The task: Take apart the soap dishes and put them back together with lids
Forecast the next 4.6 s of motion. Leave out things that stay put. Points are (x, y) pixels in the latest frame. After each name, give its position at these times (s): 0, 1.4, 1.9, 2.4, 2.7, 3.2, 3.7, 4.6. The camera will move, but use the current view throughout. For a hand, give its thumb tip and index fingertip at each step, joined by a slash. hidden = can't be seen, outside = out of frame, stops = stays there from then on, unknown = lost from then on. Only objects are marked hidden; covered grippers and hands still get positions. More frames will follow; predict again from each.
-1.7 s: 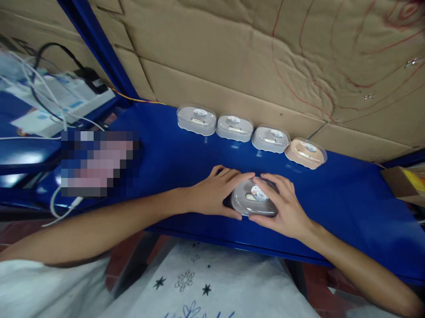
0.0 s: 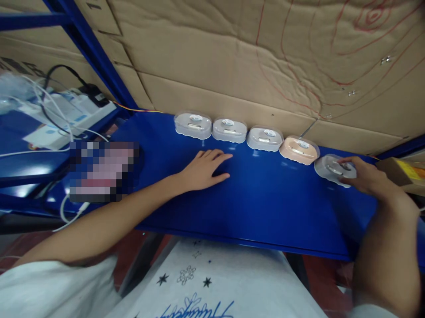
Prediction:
gray soap dish with clear lid: (335, 170) (330, 155) stops
clear soap dish lid with sticker: (193, 122) (227, 175) (244, 196) (248, 189) (266, 166) (253, 173) stops
gray slotted soap dish tray: (193, 127) (227, 180) (243, 201) (247, 193) (238, 197) (241, 213) (245, 205) (252, 189)
cream soap dish base: hidden hidden hidden (246, 195) (237, 199) (241, 215) (246, 207) (246, 196)
left hand: (228, 174)/(232, 156) (226, 200)/(245, 166) (238, 221)/(257, 177) (233, 219)/(246, 167) (223, 221)/(243, 174) (223, 239)/(249, 194) (233, 231)/(252, 183) (239, 217)/(245, 162)
right hand: (339, 174)/(340, 165) (265, 194)/(260, 170) (253, 222)/(248, 182) (257, 212)/(258, 187) (268, 185)/(275, 164) (264, 193)/(260, 170) (252, 228)/(243, 198) (255, 216)/(254, 191)

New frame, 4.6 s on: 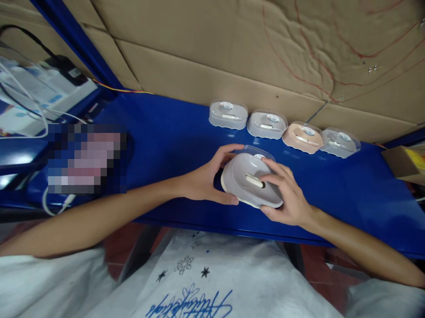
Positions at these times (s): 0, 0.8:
gray slotted soap dish tray: (253, 180) (264, 172)
cream soap dish base: (246, 187) (236, 210)
left hand: (238, 209)/(245, 150) (217, 229)/(245, 194)
right hand: (255, 208)/(255, 181) (267, 195)/(267, 165)

